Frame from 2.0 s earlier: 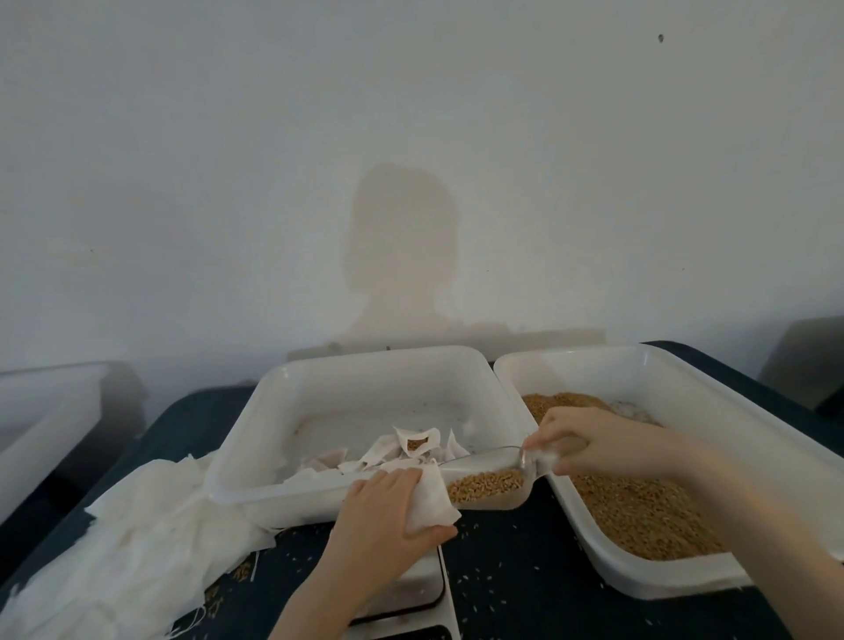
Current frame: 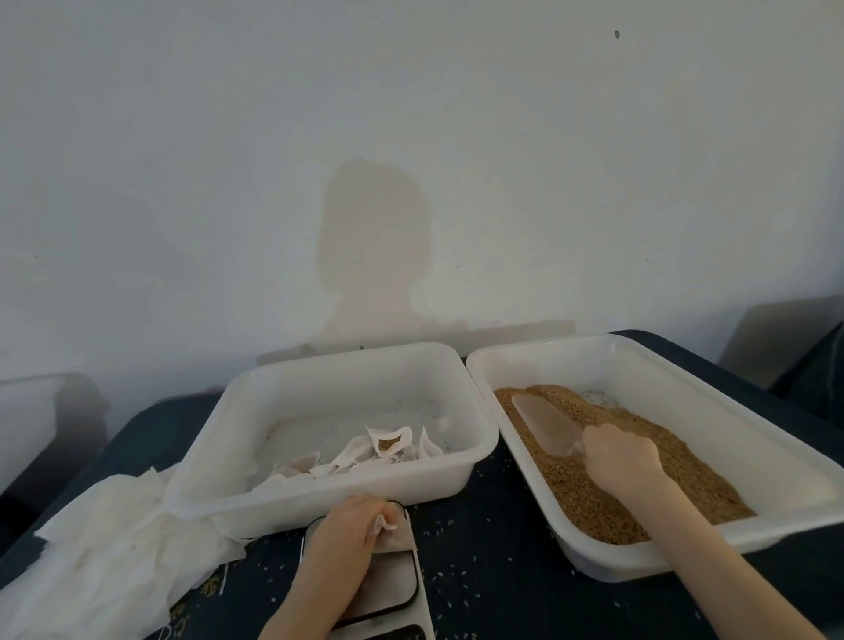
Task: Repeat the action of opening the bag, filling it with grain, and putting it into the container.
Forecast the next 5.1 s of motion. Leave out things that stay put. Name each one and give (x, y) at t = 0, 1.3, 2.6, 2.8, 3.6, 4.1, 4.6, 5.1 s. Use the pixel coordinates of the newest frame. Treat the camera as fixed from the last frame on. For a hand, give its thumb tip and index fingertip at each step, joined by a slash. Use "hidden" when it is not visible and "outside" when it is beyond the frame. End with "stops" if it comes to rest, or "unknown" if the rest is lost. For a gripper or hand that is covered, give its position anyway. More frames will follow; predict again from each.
clear plastic scoop: (559, 433) (568, 467) stops
small white drawstring bag: (384, 525) (368, 534) (368, 534) (368, 534) (345, 535) (310, 413) (310, 454) (309, 438)
left hand: (382, 518)/(384, 511) (277, 534)/(293, 543) (278, 534)/(296, 542) (279, 535)/(297, 542) (281, 535)/(297, 544) (282, 532)/(298, 546) (279, 528)/(292, 547) (106, 528)/(80, 520)
right hand: (594, 450)/(589, 448) (421, 515)/(422, 526) (426, 514)/(420, 528) (428, 510)/(420, 522) (326, 510)/(316, 512) (300, 387)/(289, 395) (303, 449)/(307, 460) (263, 490)/(254, 501)

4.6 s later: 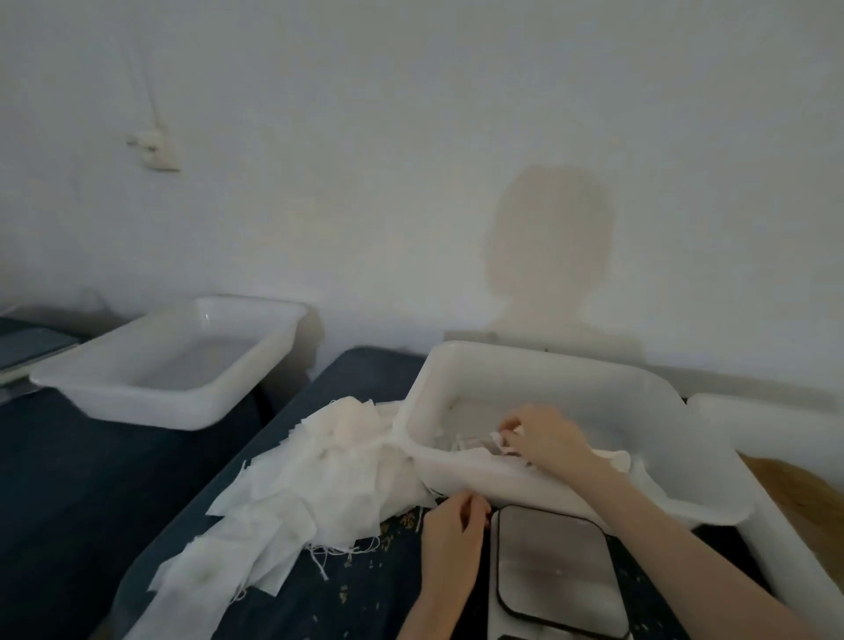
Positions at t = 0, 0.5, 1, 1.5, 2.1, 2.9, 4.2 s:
small white drawstring bag: hidden (340, 423) (358, 409) (463, 405) (583, 503) (610, 533) (656, 538)
left hand: (478, 497)/(490, 522) (349, 437)/(332, 423) (340, 399)/(346, 415) (440, 398)/(460, 408) (592, 480)/(588, 477) (598, 492)/(596, 500) (678, 573)/(656, 542)
right hand: (507, 432)/(505, 444) (485, 459)/(474, 466) (496, 467)/(488, 478) (501, 421)/(470, 434) (579, 465)/(582, 487) (619, 494)/(573, 495) (665, 526)/(651, 527)

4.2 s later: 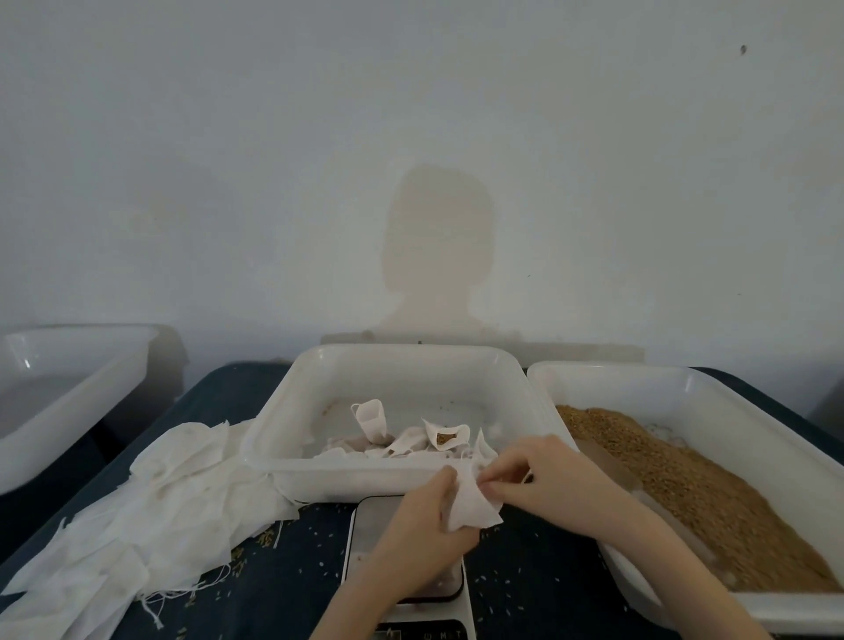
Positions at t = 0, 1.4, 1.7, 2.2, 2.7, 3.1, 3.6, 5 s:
clear plastic scoop: (636, 494) (604, 428) (607, 403) (539, 410) (521, 458) (516, 467) (492, 425) (688, 448)
small white drawstring bag: (470, 499) (503, 508) (494, 501) (440, 463) (422, 465) (437, 488) (450, 486) (466, 494)
left hand: (489, 525)/(476, 502) (509, 515)/(504, 511) (502, 511)/(488, 511) (447, 479)/(440, 470) (432, 479)/(414, 446) (461, 501)/(446, 453) (472, 482)/(448, 456) (478, 492)/(466, 460)
right hand: (472, 486)/(462, 490) (611, 437)/(633, 459) (617, 412)/(626, 437) (577, 433)/(564, 413) (570, 460)/(546, 447) (568, 464)/(542, 463) (525, 387)/(492, 374) (743, 456)/(717, 432)

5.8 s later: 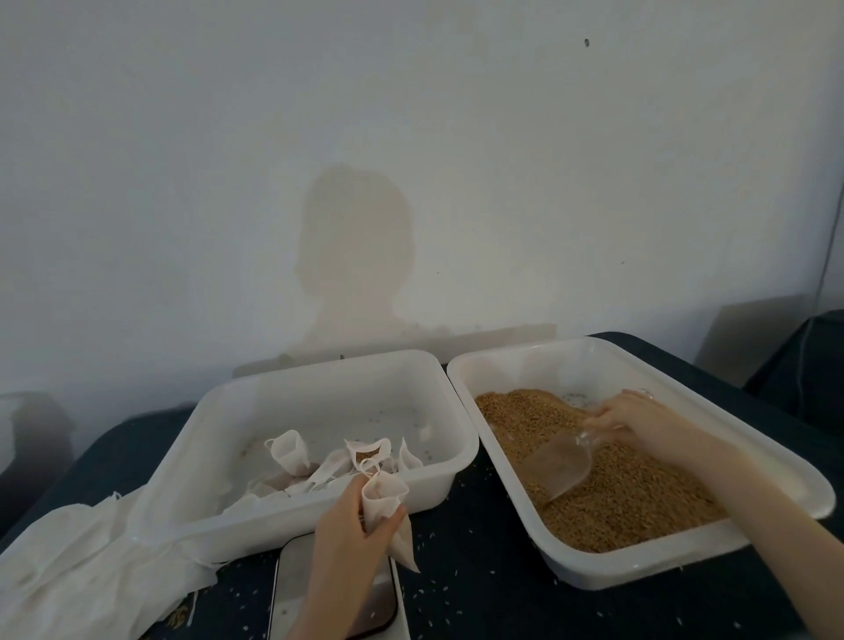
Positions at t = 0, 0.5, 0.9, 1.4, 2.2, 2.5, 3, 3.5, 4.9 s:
clear plastic scoop: (570, 459) (560, 422) (479, 429) (445, 449) (397, 426) (411, 424) (390, 416) (403, 411) (546, 465)
small white drawstring bag: (388, 512) (391, 512) (387, 509) (387, 514) (376, 510) (384, 507) (380, 501) (378, 501) (369, 531)
left hand: (402, 509)/(388, 487) (403, 506)/(385, 474) (401, 500)/(374, 462) (409, 510)/(386, 491) (401, 502)/(382, 503) (407, 498)/(388, 499) (394, 486)/(385, 491) (384, 481)/(382, 479) (374, 496)/(381, 502)
right hand: (583, 442)/(577, 444) (612, 420)/(591, 408) (536, 405)/(504, 396) (492, 412)/(462, 397) (436, 372)/(412, 388) (478, 366)/(433, 370) (436, 363)/(404, 375) (486, 358)/(431, 359) (355, 543)/(360, 514)

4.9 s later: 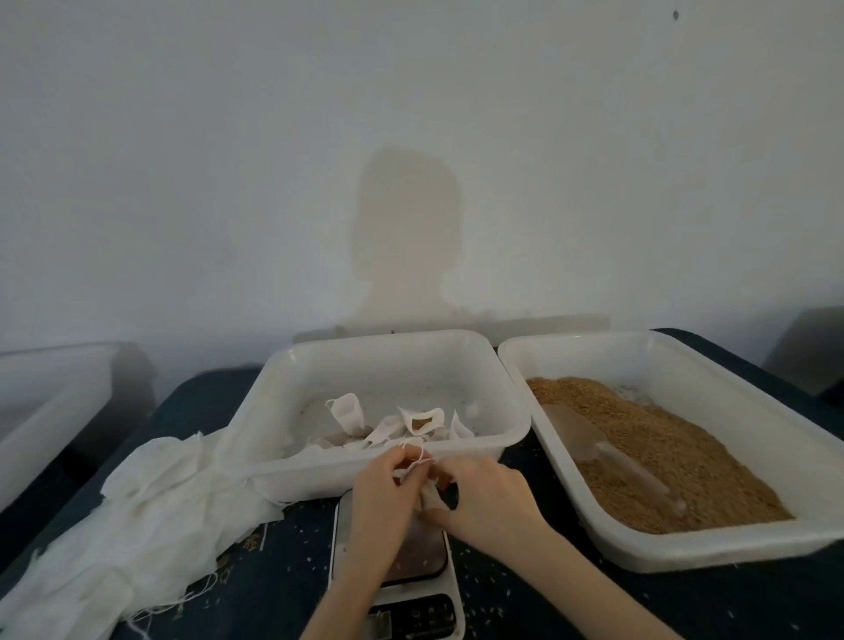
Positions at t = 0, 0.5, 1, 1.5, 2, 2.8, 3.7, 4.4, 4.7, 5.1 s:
small white drawstring bag: (425, 488) (396, 511) (394, 513) (397, 515) (397, 515) (373, 428) (370, 419) (383, 415) stops
small white drawstring bag: hidden hidden hidden (151, 472) (151, 472) (151, 472) (151, 472) (147, 472) (151, 441) (244, 451)
left hand: (430, 458)/(437, 464) (391, 503)/(386, 495) (378, 527)/(363, 492) (313, 501)/(327, 505) (315, 504)/(331, 509) (321, 505)/(336, 513) (302, 498)/(313, 501) (147, 482)/(167, 489) (117, 446)/(136, 437) (231, 442)/(250, 431)
right hand: (413, 497)/(417, 473) (404, 521)/(408, 508) (428, 520)/(425, 503) (443, 507)/(435, 504) (439, 512)/(429, 500) (364, 405)/(368, 412) (352, 412)/(348, 417) (318, 447)/(308, 455) (293, 455)/(277, 447) (272, 415)/(258, 427)

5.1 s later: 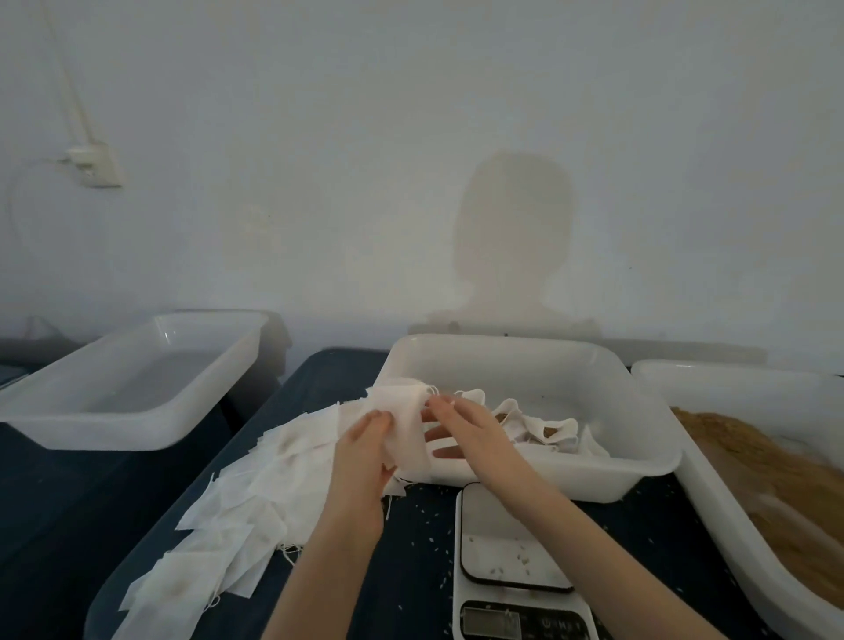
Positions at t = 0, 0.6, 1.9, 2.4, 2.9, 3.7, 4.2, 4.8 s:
clear plastic scoop: (772, 504) (772, 504) (772, 504) (771, 504) (803, 468) (762, 450) (720, 438) (728, 422)
small white drawstring bag: (402, 425) (520, 486) (589, 476) (591, 465) (597, 471) (598, 477) (594, 472) (581, 461)
left hand: (388, 415)/(407, 408) (527, 440)/(535, 422) (598, 493)/(585, 467) (601, 480)/(582, 434) (604, 487)/(588, 436) (603, 494)/(593, 453) (597, 492)/(595, 459) (587, 483)/(580, 454)
right hand: (429, 397)/(412, 406) (523, 433)/(534, 436) (604, 466)/(599, 468) (769, 516)/(775, 499) (821, 469)/(820, 461) (800, 461)/(806, 466) (732, 450)/(729, 455) (753, 447)/(746, 432)

